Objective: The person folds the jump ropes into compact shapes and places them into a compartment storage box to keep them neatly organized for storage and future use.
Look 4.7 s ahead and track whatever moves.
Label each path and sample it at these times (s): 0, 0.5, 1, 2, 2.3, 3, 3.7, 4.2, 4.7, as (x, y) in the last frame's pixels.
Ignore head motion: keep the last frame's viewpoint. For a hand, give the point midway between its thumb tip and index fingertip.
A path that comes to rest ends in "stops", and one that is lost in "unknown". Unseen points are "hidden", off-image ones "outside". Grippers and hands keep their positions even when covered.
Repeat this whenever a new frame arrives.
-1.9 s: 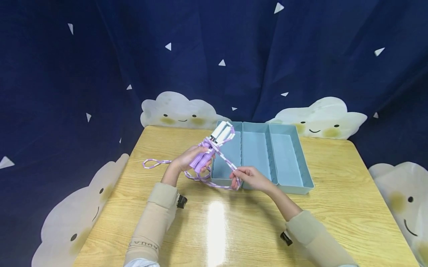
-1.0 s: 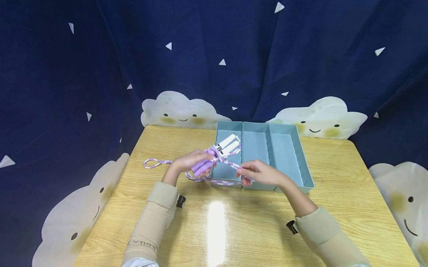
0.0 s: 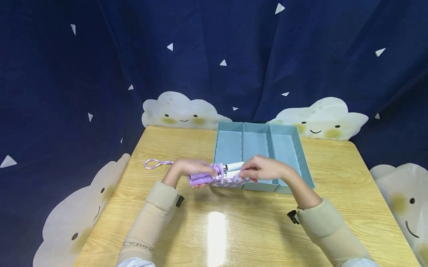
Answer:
purple and white jump rope: (220, 174) (226, 185) (229, 189) (231, 187) (230, 184) (227, 170) (219, 153) (217, 152) (217, 150)
left hand: (215, 181) (220, 191) (223, 194) (224, 194) (224, 191) (223, 178) (217, 163) (216, 160) (216, 159)
right hand: (246, 178) (242, 176) (240, 174) (237, 174) (234, 172) unknown

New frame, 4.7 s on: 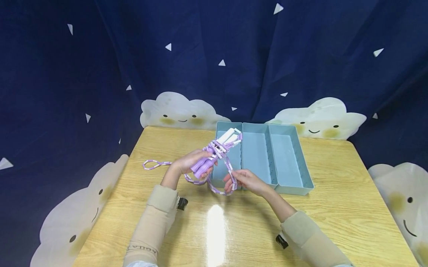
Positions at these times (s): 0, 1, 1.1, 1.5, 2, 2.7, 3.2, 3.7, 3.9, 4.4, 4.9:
purple and white jump rope: (216, 151) (215, 147) (214, 147) (214, 147) (213, 150) (216, 159) (217, 168) (218, 176) (220, 180) (224, 185) (228, 187)
left hand: (215, 160) (213, 156) (213, 156) (212, 156) (212, 158) (213, 167) (212, 175) (214, 182) (215, 185) (218, 191) (221, 193)
right hand: (230, 177) (231, 184) (231, 185) (233, 184) (240, 178) (240, 178) (243, 178) (246, 178) (248, 176) (243, 175) (242, 175)

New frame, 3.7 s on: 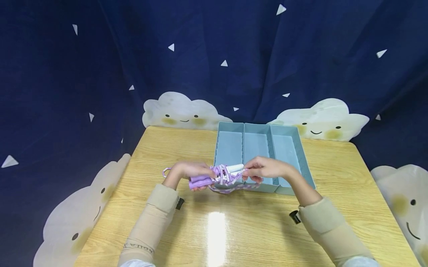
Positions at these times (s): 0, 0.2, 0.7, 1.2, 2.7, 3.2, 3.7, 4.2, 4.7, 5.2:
purple and white jump rope: (220, 176) (222, 180) (226, 185) (229, 187) (230, 176) (230, 168) (227, 158) (227, 156) (225, 153) (221, 147)
left hand: (215, 182) (216, 185) (220, 191) (223, 193) (223, 183) (224, 176) (225, 167) (225, 164) (224, 161) (221, 157)
right hand: (248, 178) (249, 176) (245, 175) (243, 175) (237, 164) (238, 167) (236, 168) (235, 167) (234, 168) (233, 171)

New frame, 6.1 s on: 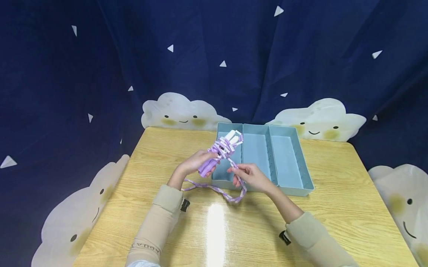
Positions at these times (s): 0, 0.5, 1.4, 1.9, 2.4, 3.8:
purple and white jump rope: (221, 151) (222, 157) (223, 170) (227, 180) (230, 187) (232, 188)
left hand: (220, 160) (220, 165) (219, 178) (221, 186) (225, 191) (225, 193)

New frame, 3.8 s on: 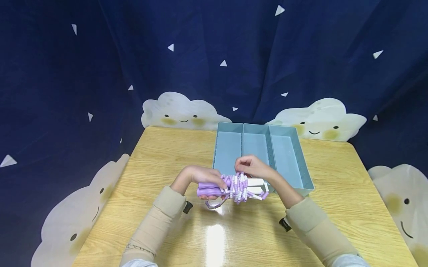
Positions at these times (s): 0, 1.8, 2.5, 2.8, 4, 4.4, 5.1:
purple and white jump rope: (232, 188) (232, 167) (229, 153) (227, 151) (223, 147) (221, 145) (224, 150)
left hand: (225, 193) (227, 176) (226, 163) (226, 160) (222, 156) (221, 154) (223, 159)

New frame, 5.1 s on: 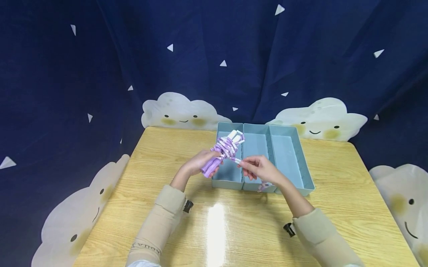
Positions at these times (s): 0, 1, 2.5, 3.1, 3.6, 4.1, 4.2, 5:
purple and white jump rope: (224, 151) (227, 168) (229, 184) (229, 184) (229, 180) (229, 172) (230, 171) (226, 164)
left hand: (223, 159) (224, 176) (222, 190) (221, 190) (222, 186) (224, 180) (224, 179) (222, 172)

